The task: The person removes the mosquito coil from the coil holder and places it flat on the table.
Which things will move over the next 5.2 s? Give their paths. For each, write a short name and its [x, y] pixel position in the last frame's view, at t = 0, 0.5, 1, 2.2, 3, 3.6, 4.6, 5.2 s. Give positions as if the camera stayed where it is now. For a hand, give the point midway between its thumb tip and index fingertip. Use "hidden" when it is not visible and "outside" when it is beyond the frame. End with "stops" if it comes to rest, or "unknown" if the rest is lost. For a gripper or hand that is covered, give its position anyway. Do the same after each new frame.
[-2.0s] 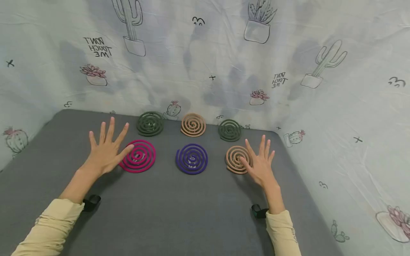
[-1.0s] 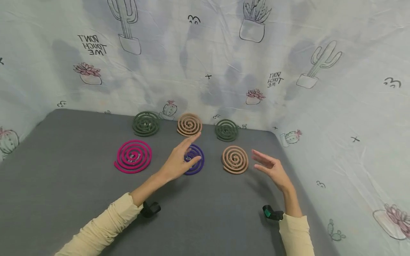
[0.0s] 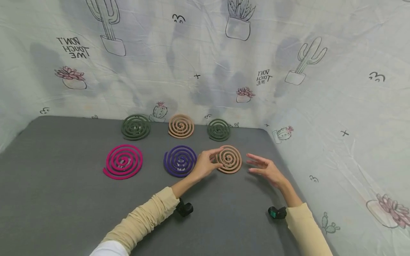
tan mosquito coil: [229, 159] [229, 159] [228, 159] [228, 160] [229, 159] [232, 156] [234, 165] [236, 173]
left hand: [221, 157] [219, 159] [218, 158] [217, 156] [219, 155] [220, 155] [223, 165] [223, 175]
right hand: [247, 163] [245, 164] [242, 163] [238, 162] [239, 161] [241, 159] [243, 167] [245, 175]

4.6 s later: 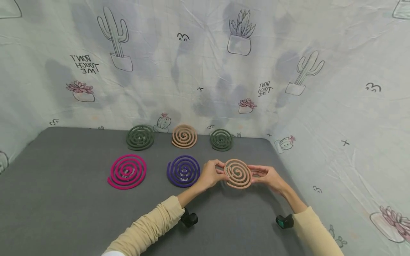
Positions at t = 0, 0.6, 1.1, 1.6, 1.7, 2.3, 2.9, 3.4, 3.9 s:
tan mosquito coil: [237, 174] [239, 182] [238, 186] [240, 189] [240, 189] [241, 196] [242, 199] [240, 200] [239, 201]
left hand: [226, 174] [226, 183] [227, 186] [228, 189] [229, 190] [228, 197] [230, 198] [228, 200] [228, 203]
right hand: [246, 176] [248, 183] [248, 186] [249, 190] [249, 191] [250, 196] [250, 198] stops

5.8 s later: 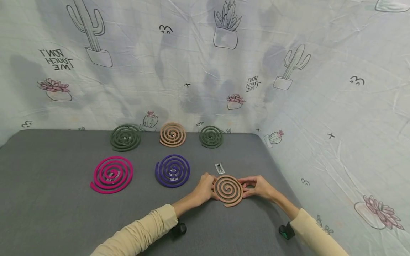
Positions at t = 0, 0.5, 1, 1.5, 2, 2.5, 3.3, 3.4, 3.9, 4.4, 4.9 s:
left hand: [217, 192] [218, 193] [212, 185] [190, 171] [163, 164] [158, 166] stops
right hand: [238, 191] [238, 191] [239, 184] [224, 178] [209, 171] [193, 171] [185, 172] [185, 172] [184, 172] [185, 171] [186, 169]

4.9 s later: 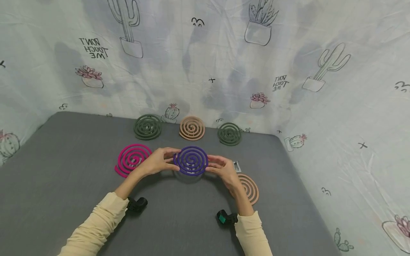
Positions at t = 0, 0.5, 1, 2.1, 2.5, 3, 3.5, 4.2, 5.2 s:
purple mosquito coil: [191, 161] [191, 157] [191, 162] [191, 169] [191, 169] [191, 172] [191, 174] [193, 181] [192, 191]
left hand: [177, 161] [177, 160] [175, 158] [175, 165] [176, 165] [174, 168] [175, 173] [177, 181] [175, 192]
right hand: [205, 164] [205, 163] [206, 167] [206, 170] [205, 171] [204, 171] [202, 175] [203, 182] [203, 193]

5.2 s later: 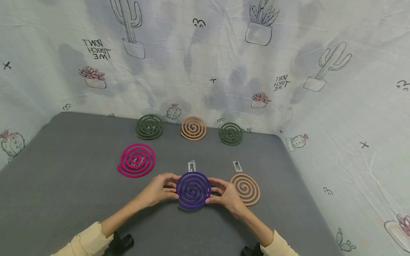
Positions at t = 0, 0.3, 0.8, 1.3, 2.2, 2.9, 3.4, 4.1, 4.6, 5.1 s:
left hand: [177, 191] [177, 188] [178, 188] [178, 187] [178, 188] [178, 189] [178, 189] [179, 189] [177, 188] [169, 179]
right hand: [204, 192] [204, 193] [205, 195] [204, 194] [204, 194] [205, 194] [205, 192] [205, 192] [208, 191] [203, 183]

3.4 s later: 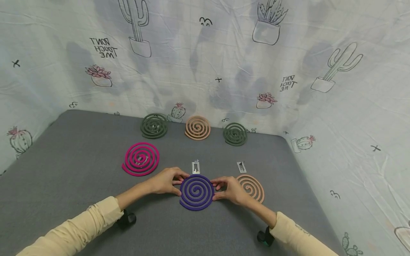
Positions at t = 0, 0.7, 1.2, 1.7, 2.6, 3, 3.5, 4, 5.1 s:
left hand: [182, 189] [183, 189] [181, 187] [173, 178] [134, 153] [124, 150] [124, 153] [123, 154] [125, 156]
right hand: [209, 192] [209, 192] [212, 192] [207, 183] [177, 165] [167, 157] [154, 159] [151, 159] [155, 160]

